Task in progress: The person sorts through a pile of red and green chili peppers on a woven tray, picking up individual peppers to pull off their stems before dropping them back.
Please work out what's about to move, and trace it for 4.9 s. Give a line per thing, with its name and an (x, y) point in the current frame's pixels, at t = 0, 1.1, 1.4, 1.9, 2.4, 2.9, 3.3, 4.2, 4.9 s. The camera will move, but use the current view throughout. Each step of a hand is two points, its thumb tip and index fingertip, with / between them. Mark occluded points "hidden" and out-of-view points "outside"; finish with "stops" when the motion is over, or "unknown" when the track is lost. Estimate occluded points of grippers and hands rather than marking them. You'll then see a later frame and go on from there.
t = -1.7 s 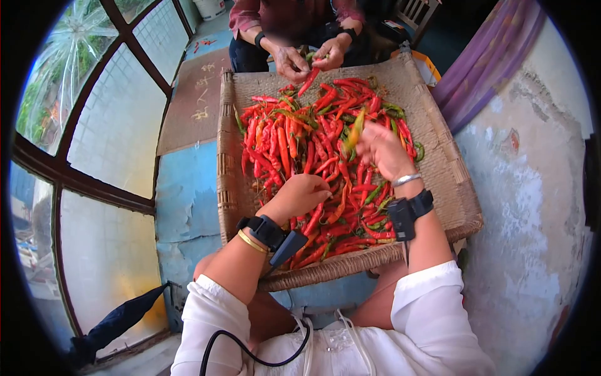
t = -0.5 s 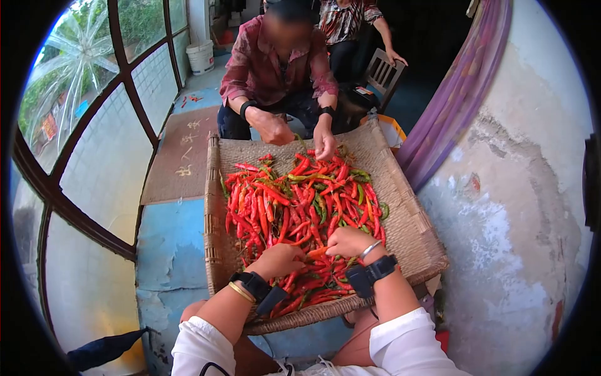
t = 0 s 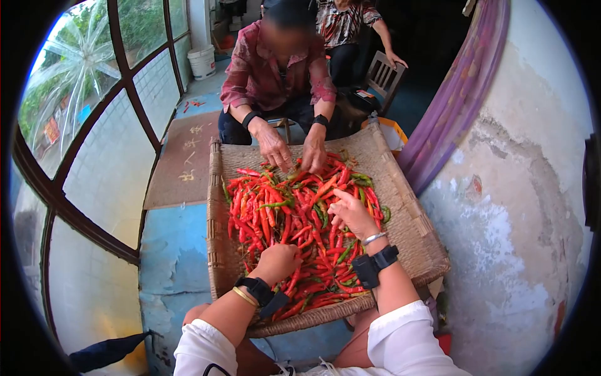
orange-red chili pepper: (324, 189) (336, 191) (336, 191) (336, 191) hidden hidden hidden hidden hidden
red chili pepper: hidden (297, 251) (301, 248) (315, 233) hidden hidden hidden hidden hidden
red chili pepper: hidden hidden hidden hidden (302, 235) (311, 250) hidden hidden hidden
left hand: (300, 261)/(297, 254) (299, 260)/(297, 249) (303, 256)/(302, 246) (302, 255)/(303, 247) (298, 239)/(298, 233) (308, 253)/(305, 245) (299, 246)/(295, 233) (300, 249)/(297, 237) (299, 236)/(304, 240)
right hand: (332, 206)/(332, 195) (296, 251)/(297, 246) (300, 245)/(300, 238) (319, 235)/(322, 240) (319, 222)/(318, 216) (312, 238)/(313, 240) (337, 204)/(335, 195) (316, 227)/(317, 216) (304, 242)/(300, 236)

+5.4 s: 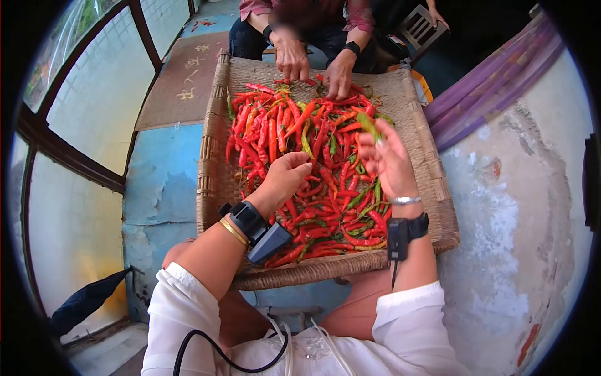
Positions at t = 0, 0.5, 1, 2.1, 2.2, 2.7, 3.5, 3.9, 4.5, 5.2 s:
green chili pepper: (367, 125) (344, 108) (344, 108) (344, 108) (344, 108) (344, 108) hidden hidden hidden hidden
left hand: (311, 163)/(310, 157) (311, 167)/(308, 148) (314, 164)/(314, 163) (296, 194)/(297, 183) (296, 195)/(297, 186) (291, 196)/(297, 188) (330, 199)/(323, 197) (322, 205)/(317, 204) (295, 199)/(296, 193) (295, 197)/(300, 193)
right hand: (376, 141)/(374, 128) (325, 156)/(323, 148) (344, 198)/(337, 198) (337, 194)/(342, 191) (347, 186)/(350, 186) (317, 187)/(323, 183) (331, 180)/(329, 182) (338, 171)/(338, 175) (317, 209)/(317, 199) (323, 211)/(327, 200)

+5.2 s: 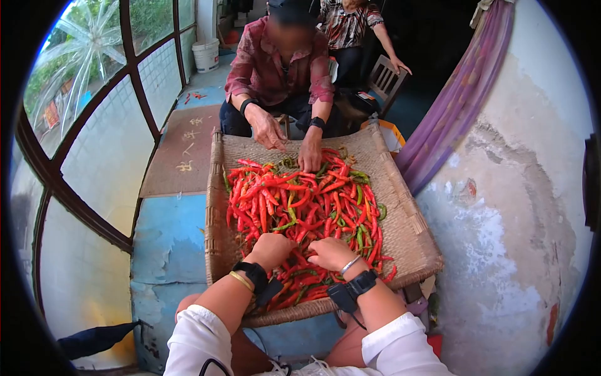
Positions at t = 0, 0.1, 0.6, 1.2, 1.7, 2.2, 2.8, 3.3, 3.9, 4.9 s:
red chili pepper: hidden hidden (302, 235) (335, 194) hidden hidden hidden hidden hidden hidden
red chili pepper: hidden hidden hidden hidden (303, 226) (323, 223) hidden hidden hidden hidden
slender green chili pepper: hidden hidden hidden hidden hidden hidden hidden (343, 246) (341, 242) (328, 210)
left hand: (286, 251)/(290, 247) (288, 252)/(290, 247) (304, 242)/(301, 232) (296, 249)/(290, 245) (308, 233)/(306, 231) (314, 242)/(315, 235) (304, 245)/(299, 240) (297, 249)/(291, 245) (305, 257)/(302, 251) (312, 242)/(310, 250)
right hand: (310, 259)/(313, 251) (309, 257)/(312, 249) (309, 235)/(310, 239) (345, 199)/(342, 196) (308, 223)/(303, 220) (329, 209)/(329, 199) (338, 219)/(336, 204) (363, 230)/(368, 227) (350, 234)/(356, 237) (334, 200)/(332, 206)

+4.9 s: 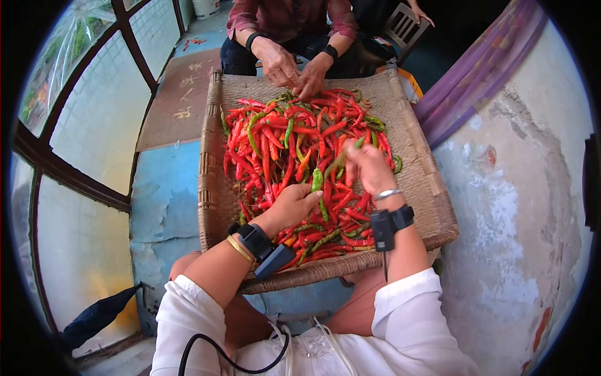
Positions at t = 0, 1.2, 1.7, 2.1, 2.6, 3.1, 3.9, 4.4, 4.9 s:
green chili pepper: hidden (323, 208) (338, 175) hidden hidden hidden hidden hidden hidden
red chili pepper: hidden hidden hidden hidden hidden hidden (352, 186) (333, 135) hidden
left hand: (322, 195)/(318, 204) (312, 210)/(310, 202) (317, 214)/(318, 208) (316, 199)/(312, 183) (321, 198)/(311, 187) (327, 206)/(320, 198) (351, 183)/(354, 180) (338, 120)/(333, 119) (359, 182)/(353, 166)
right hand: (350, 147)/(346, 154) (318, 198)/(330, 197) (343, 158)/(342, 162) (335, 162)/(327, 159) (343, 192)/(347, 188) (349, 215)/(350, 204) (360, 193)/(359, 194) (371, 185)/(376, 182) (382, 181)/(389, 177)

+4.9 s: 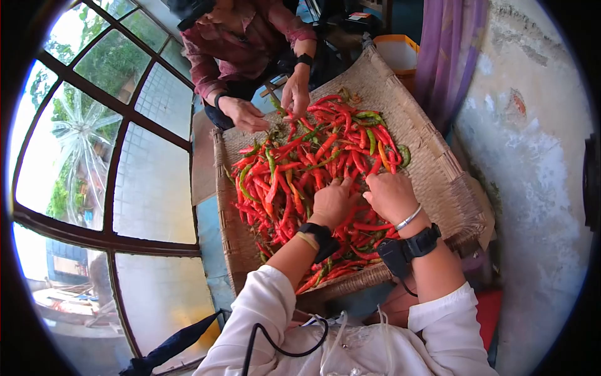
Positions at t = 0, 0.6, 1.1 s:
left hand: (356, 196)/(347, 180) (354, 202)/(355, 192) (321, 159)/(315, 144)

